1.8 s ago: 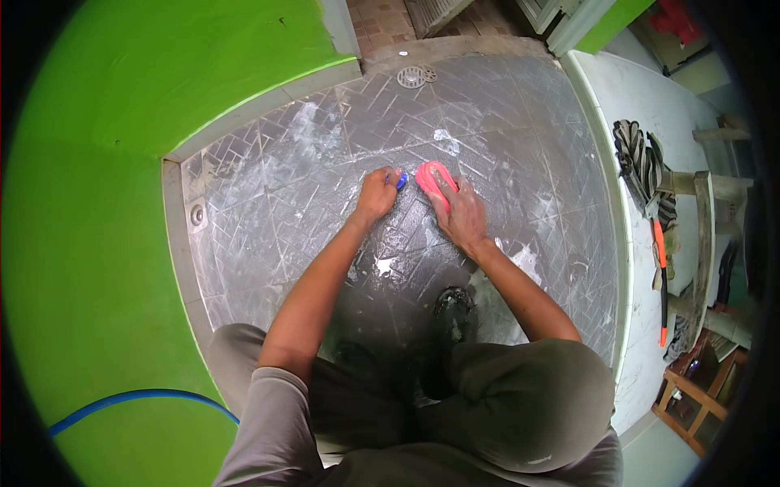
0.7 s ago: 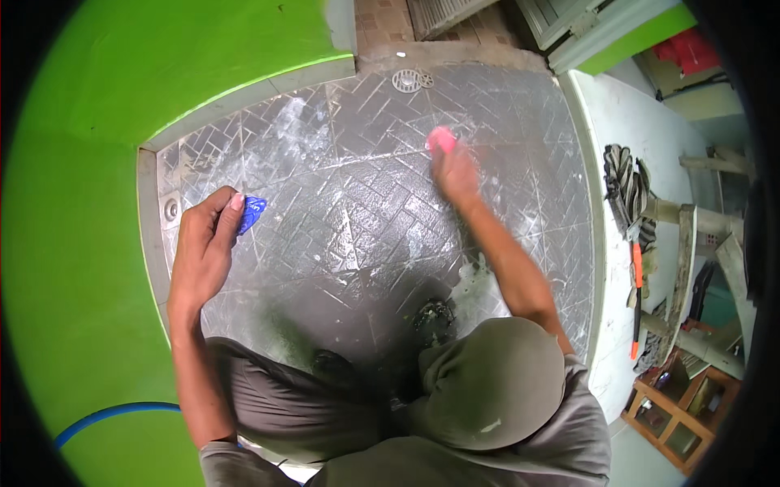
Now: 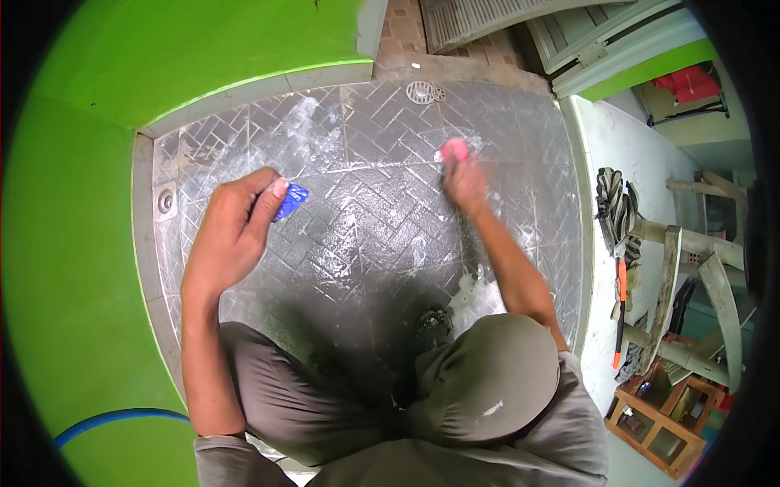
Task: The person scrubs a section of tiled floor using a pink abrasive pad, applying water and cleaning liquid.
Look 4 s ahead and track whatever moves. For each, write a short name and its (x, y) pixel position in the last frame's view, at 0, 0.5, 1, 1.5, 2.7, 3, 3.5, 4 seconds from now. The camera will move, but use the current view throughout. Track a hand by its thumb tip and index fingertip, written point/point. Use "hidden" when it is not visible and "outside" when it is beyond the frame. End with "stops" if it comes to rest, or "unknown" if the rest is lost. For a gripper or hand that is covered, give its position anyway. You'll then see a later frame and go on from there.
pink scrub brush: (455, 152) (448, 154) (476, 148) (460, 136) (453, 116) (455, 120) (454, 129) (438, 176)
blue detergent sachet: (290, 200) (282, 200) (285, 201) (280, 199) (271, 188) (257, 190) (260, 198) (249, 214)
left hand: (281, 177)/(263, 202) (274, 184)/(255, 206) (267, 182)/(251, 206) (264, 186)/(249, 207) (259, 175)/(245, 195) (248, 174)/(236, 198) (247, 183)/(232, 205) (241, 194)/(226, 217)
right hand: (442, 164)/(449, 154) (438, 161)/(443, 150) (452, 159)/(459, 153) (449, 153)/(453, 137) (440, 132)/(442, 116) (445, 132)/(450, 119) (439, 145)/(444, 130) (436, 172)/(438, 154)

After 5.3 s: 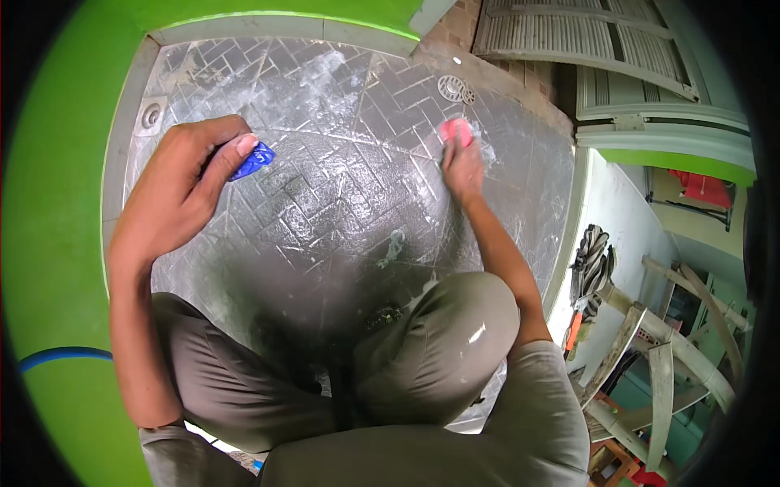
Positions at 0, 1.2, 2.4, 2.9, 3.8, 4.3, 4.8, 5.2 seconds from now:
pink scrub brush: (456, 133) (463, 133) (444, 125) (426, 156) (463, 149) (434, 195) (373, 231) (372, 230)
blue detergent sachet: (255, 159) (264, 156) (275, 160) (263, 155) (257, 161) (266, 169) (237, 182) (204, 191)
left hand: (254, 135)/(228, 154) (260, 134)/(236, 150) (275, 141)/(252, 152) (261, 129)/(237, 148) (258, 142)/(236, 151) (256, 150)/(252, 130) (222, 172)/(224, 145) (205, 176)/(207, 161)
right hand: (446, 144)/(454, 131) (455, 151)/(462, 135) (432, 140)/(441, 122) (428, 150)/(437, 135) (447, 162)/(457, 151) (414, 210)/(425, 198) (376, 228)/(384, 219) (387, 231)/(397, 219)

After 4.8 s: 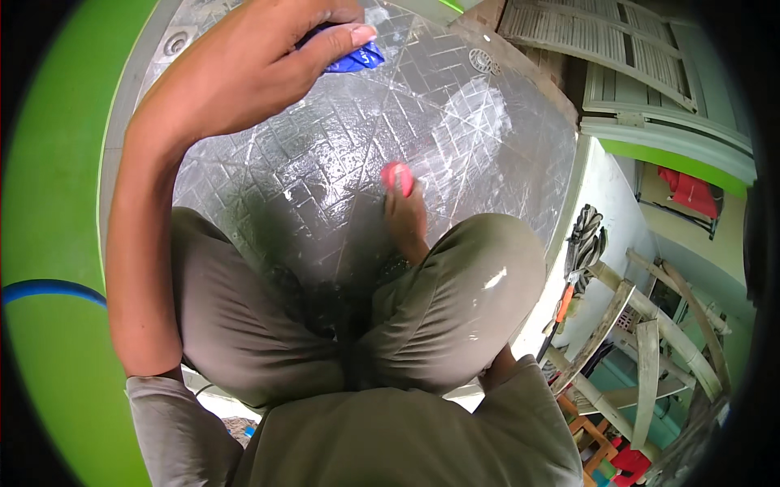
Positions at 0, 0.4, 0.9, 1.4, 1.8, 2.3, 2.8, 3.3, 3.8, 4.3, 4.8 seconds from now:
pink scrub brush: (397, 178) (393, 179) (466, 178) (444, 169) (438, 166) (410, 172) (451, 143) (422, 168) (427, 152) (448, 131) (403, 179)
blue detergent sachet: (357, 58) (308, 62) (285, 47) (283, 65) (319, 58) (317, 49) (323, 46) (346, 53) (330, 53) (342, 49) (344, 50)
left hand: (359, 38)/(343, 26) (332, 39)/(316, 38) (308, 13)/(256, 58) (320, 23)/(270, 65) (308, 35)/(299, 27) (339, 22)/(284, 59) (338, 22)/(304, 48) (370, 21)/(315, 53) (379, 11)/(318, 44) (369, 22)/(307, 55) (338, 28)/(312, 31)
right hand: (401, 174)/(408, 169) (410, 180)/(419, 170) (446, 181)/(459, 172) (433, 177)/(442, 173) (420, 172)/(431, 161) (411, 172)/(423, 160) (436, 154)/(446, 138) (418, 165)/(426, 149) (420, 160)/(426, 145) (432, 143)/(441, 131) (406, 184)/(415, 174)

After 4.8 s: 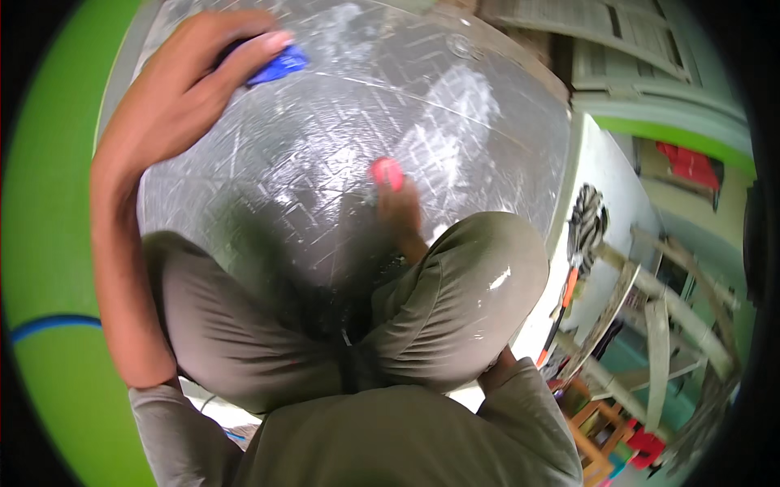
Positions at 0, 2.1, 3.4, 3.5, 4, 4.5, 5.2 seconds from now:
pink scrub brush: (388, 174) (423, 200) (428, 176) (409, 129) (404, 133) (423, 172) (456, 122)
blue detergent sachet: (280, 65) (302, 89) (296, 78) (294, 89) (303, 99) (318, 96) (285, 96)
left hand: (266, 45)/(249, 51) (317, 55)/(270, 91) (292, 57)/(254, 94) (290, 67)/(256, 100) (308, 73)/(276, 104) (315, 68)/(277, 102) (292, 60)/(254, 99)
right hand: (391, 179)/(399, 168) (412, 196)/(409, 174) (420, 180)/(425, 160) (405, 153)/(413, 134) (399, 153)/(405, 136) (412, 178)/(417, 155) (442, 132)/(460, 121)

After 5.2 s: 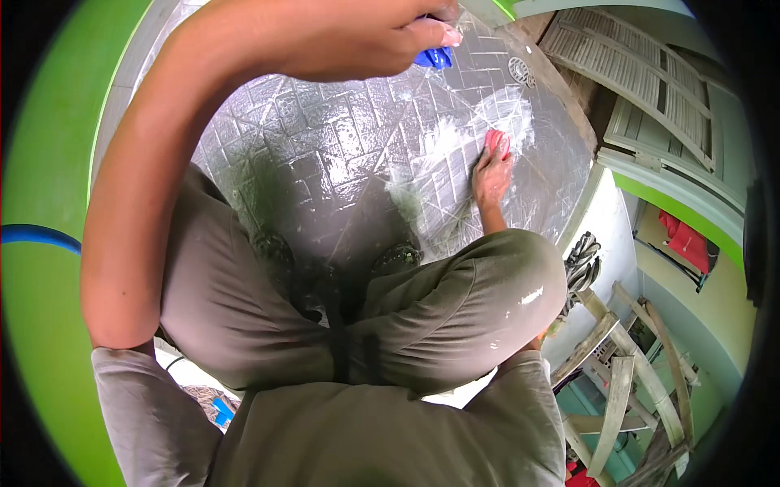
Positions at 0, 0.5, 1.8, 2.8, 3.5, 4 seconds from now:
pink scrub brush: (497, 144) (470, 189) (472, 155) (471, 147) (485, 130) (525, 106)
blue detergent sachet: (434, 57) (422, 53) (454, 56) (440, 62) (465, 65) outside
left hand: (457, 29)/(400, 43) (452, 25)/(386, 44) (491, 36)/(439, 49) (477, 43)/(421, 58) (472, 32)/(432, 31) outside
right hand: (482, 149)/(501, 144) (464, 189)/(476, 173) (466, 157)/(482, 141) (458, 150)/(477, 142) (483, 130)/(492, 125) (506, 116)/(519, 107)

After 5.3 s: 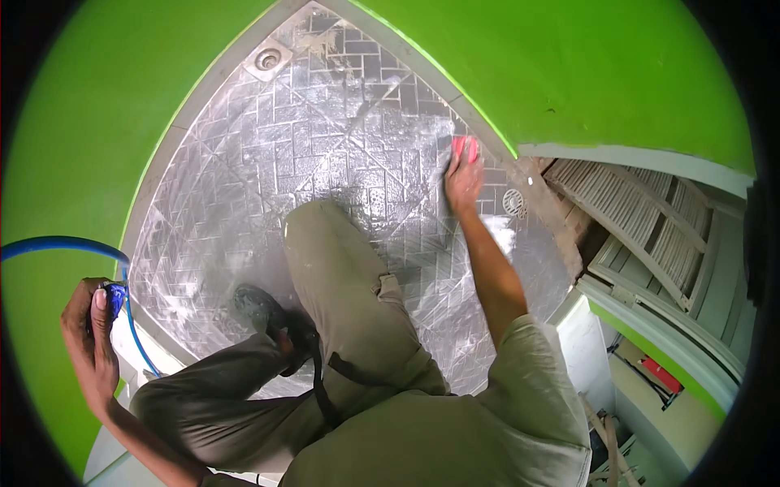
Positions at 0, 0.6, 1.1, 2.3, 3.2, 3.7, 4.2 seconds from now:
pink scrub brush: (464, 150) (368, 180) (334, 134) (317, 56) (322, 30) (400, 65) (343, 10)
blue detergent sachet: (116, 298) (120, 351) (119, 357) (135, 368) (142, 360) (132, 360) (139, 356)
left hand: (94, 284)/(103, 298) (100, 342)/(112, 353) (99, 360)/(110, 365) (119, 359)/(132, 368) (125, 355)/(140, 359) (115, 353)/(136, 359) (124, 349)/(142, 358)
right hand: (451, 157)/(463, 146) (371, 177)/(381, 160) (326, 142)/(331, 130) (306, 59)/(310, 43) (318, 40)/(325, 26) (386, 64)/(396, 64) (326, 15)/(339, 8)

